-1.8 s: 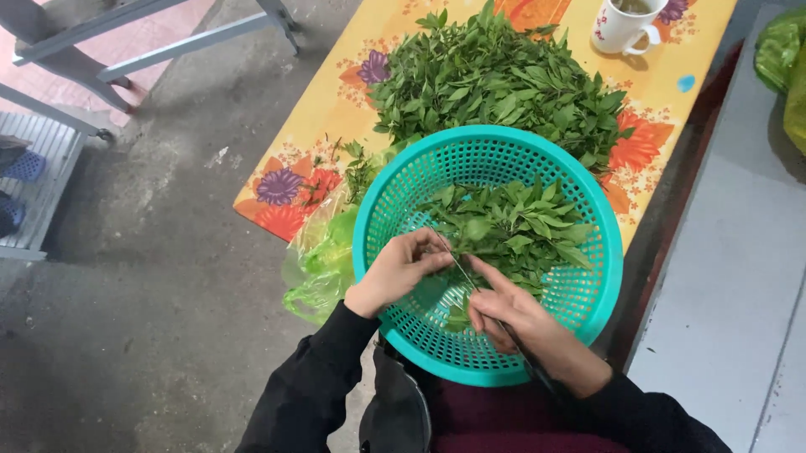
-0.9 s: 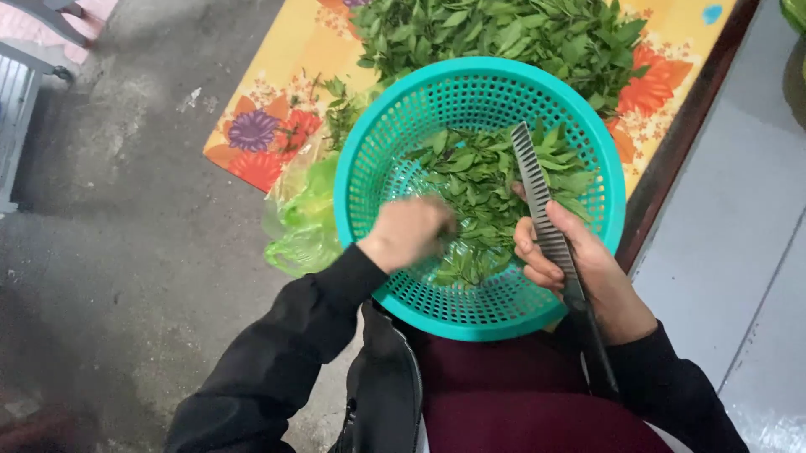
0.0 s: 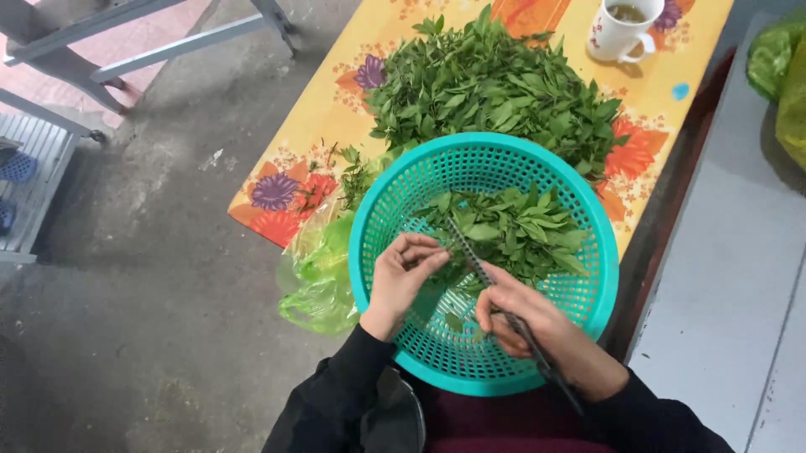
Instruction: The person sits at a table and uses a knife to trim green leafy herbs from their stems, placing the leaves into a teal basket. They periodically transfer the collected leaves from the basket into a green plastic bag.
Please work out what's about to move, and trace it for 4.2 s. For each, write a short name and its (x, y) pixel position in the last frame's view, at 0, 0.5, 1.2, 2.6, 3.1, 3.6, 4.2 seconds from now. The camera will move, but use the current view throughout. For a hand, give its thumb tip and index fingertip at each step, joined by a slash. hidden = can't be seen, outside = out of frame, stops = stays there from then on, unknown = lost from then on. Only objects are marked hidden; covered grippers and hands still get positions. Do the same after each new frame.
ridged knife with black handle: (511, 315) (496, 316) (630, 313) (605, 306) (601, 305) (600, 280) (628, 278)
bunch of trimmed herb leaves: (510, 235) (510, 235) (503, 252) (479, 256) (478, 269) (485, 263) (482, 259)
left hand: (445, 257)/(437, 246) (454, 274)/(438, 277) (510, 288)/(527, 223) (445, 310)/(448, 282) (461, 223)/(467, 203) (461, 300)/(472, 269) (477, 141)/(476, 109)
right hand: (491, 292)/(468, 262) (470, 295)/(463, 294) (643, 236)/(591, 286) (612, 235)/(572, 280) (597, 249)/(555, 233) (601, 245)/(561, 229) (635, 229)/(599, 272)

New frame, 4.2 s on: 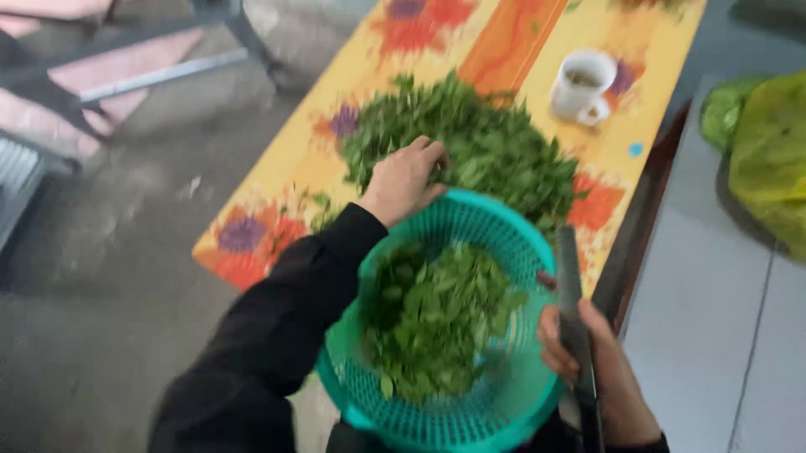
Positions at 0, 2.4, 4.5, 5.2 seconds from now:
teal plastic basket: (441, 325) hidden (359, 400) (359, 400)
ridged knife with black handle: (577, 346) hidden (363, 425) (363, 425)
light green plastic bag: hidden (310, 304) (271, 319) (152, 341)
left hand: (437, 198)/(436, 169) (259, 317)/(250, 308) outside outside

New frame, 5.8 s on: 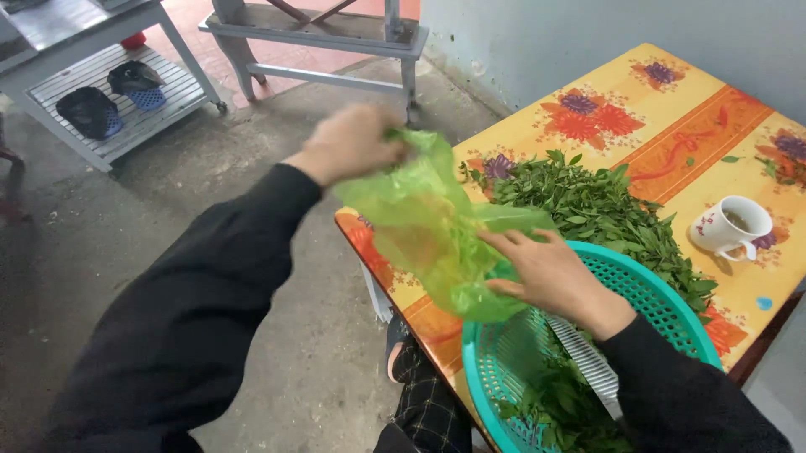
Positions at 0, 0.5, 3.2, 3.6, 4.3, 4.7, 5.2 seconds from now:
teal plastic basket: (589, 365) (589, 365) outside (590, 102) (514, 103) (518, 137) (539, 203)
light green plastic bag: (435, 233) (447, 241) (542, 244) (498, 305) (478, 310) (509, 315) (503, 321)
left hand: (405, 138)/(396, 144) (372, 204)/(387, 222) outside/(632, 26) (445, 184)/(437, 194) (411, 184)/(396, 196) (387, 205)/(372, 222) (406, 233)/(404, 216)
right hand: (496, 281)/(479, 233) (540, 281)/(500, 206) outside outside (562, 321)/(551, 285) (694, 234)/(672, 220) (630, 272)/(634, 270)

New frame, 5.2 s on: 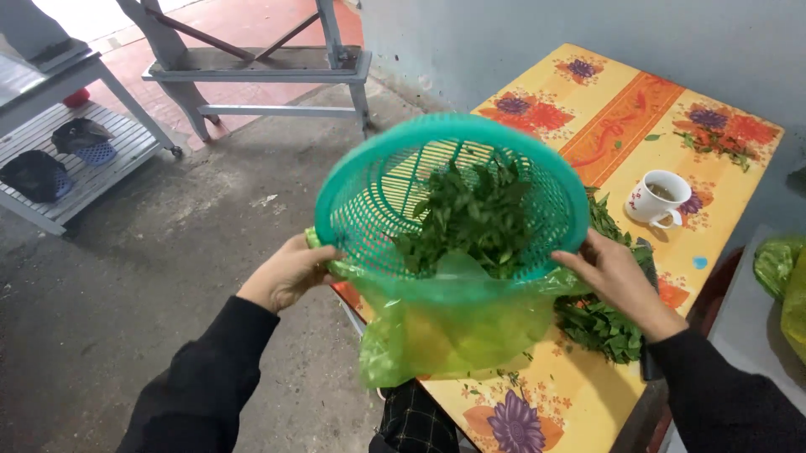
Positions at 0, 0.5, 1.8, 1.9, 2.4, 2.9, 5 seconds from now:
teal plastic basket: (452, 208) (449, 218) (691, 206) (595, 314) (497, 361) (512, 360) (512, 360)
ridged knife with black handle: (649, 296) (649, 296) (649, 296) (649, 296) (649, 296) (649, 296) (755, 327)
light green plastic bag: (453, 321) (445, 311) (329, 238) (312, 231) (362, 163) (404, 190) (404, 190)
bunch of trimmed herb leaves: (469, 220) (469, 220) (355, 286) (327, 278) hidden hidden hidden
left hand: (348, 252)/(347, 236) (346, 261)/(347, 233) (255, 53)/outside (279, 25)/outside (297, 85)/(298, 47) (424, 193)/(414, 147) (524, 154)/(506, 151)
right hand: (558, 256)/(563, 254) (570, 263)/(579, 268) (778, 345)/(767, 338) (705, 402)/(687, 407) (607, 376)/(597, 374) (659, 335)/(677, 319) (749, 400)/(754, 364)

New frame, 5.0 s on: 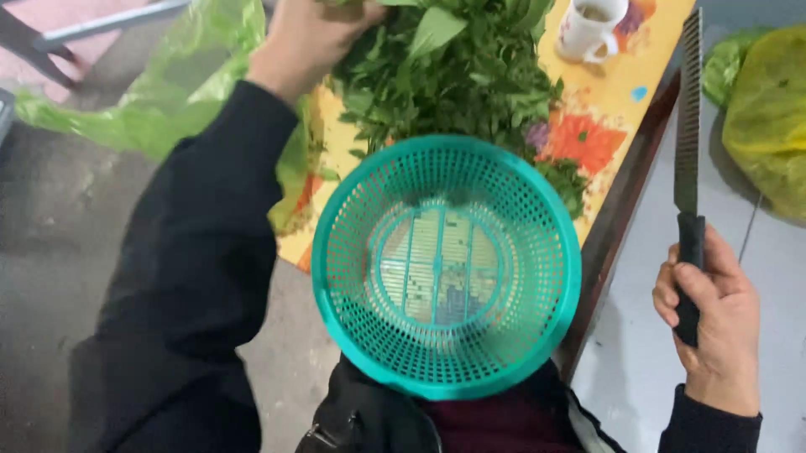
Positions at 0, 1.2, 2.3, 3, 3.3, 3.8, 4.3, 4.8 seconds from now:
ridged knife with black handle: (688, 182) (687, 243) (508, 265) (505, 276) (499, 278) (511, 281) (528, 277) (505, 283)
handful of leafy herb stems: (422, 31) (428, 312) (422, 317) stops
leafy herb sprig: hidden hidden (450, 240) (456, 251) (449, 257) (453, 269) (439, 269) (437, 278)
left hand: (380, 3)/(355, 4) (472, 248)/(471, 229) (433, 234)/(434, 210) (453, 273)/(442, 233) (465, 276)/(454, 255) (448, 264)/(457, 250) (439, 253)/(447, 253) (443, 273)/(443, 246)
right hand: (676, 266)/(685, 221) (690, 335)/(668, 267) (473, 235)/(466, 252) (462, 253)/(465, 247) (460, 252)/(465, 253) (473, 251)/(472, 247) (498, 235)/(486, 249) (458, 271)/(461, 260)

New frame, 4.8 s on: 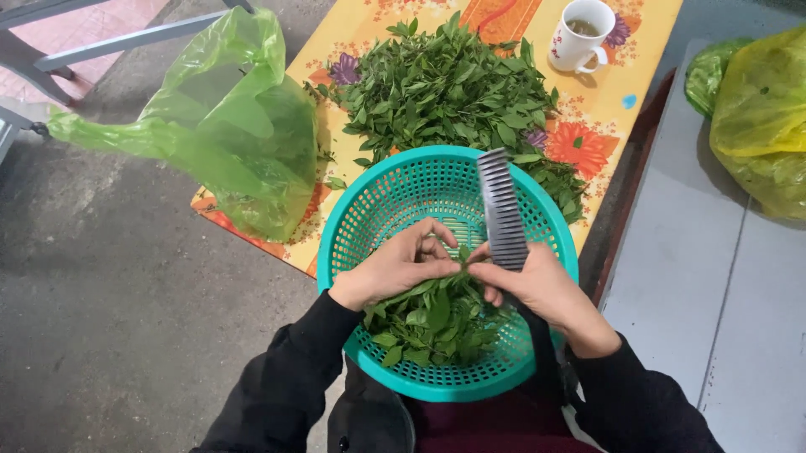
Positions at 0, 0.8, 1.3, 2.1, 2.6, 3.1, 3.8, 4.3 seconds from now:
ridged knife with black handle: (516, 277) (531, 234) (480, 320) (492, 286) (561, 285) (574, 287) (568, 287) (528, 301)
leafy herb sprig: (447, 279) (398, 247) (463, 197) (468, 199) (470, 223) stops
left hand: (455, 272)/(454, 246) (405, 225)/(420, 212) (415, 208)/(414, 203) (441, 247)/(439, 238) (329, 205)/(343, 174) (435, 237)/(430, 230) (449, 316)/(455, 304) (377, 247)/(373, 247)
right hand: (469, 269)/(470, 259) (485, 196)/(490, 203) (452, 291)/(429, 255) (463, 204)/(462, 248) (550, 206)/(535, 246) (572, 209)/(554, 253) (568, 210)/(547, 254) (517, 258)/(504, 299)

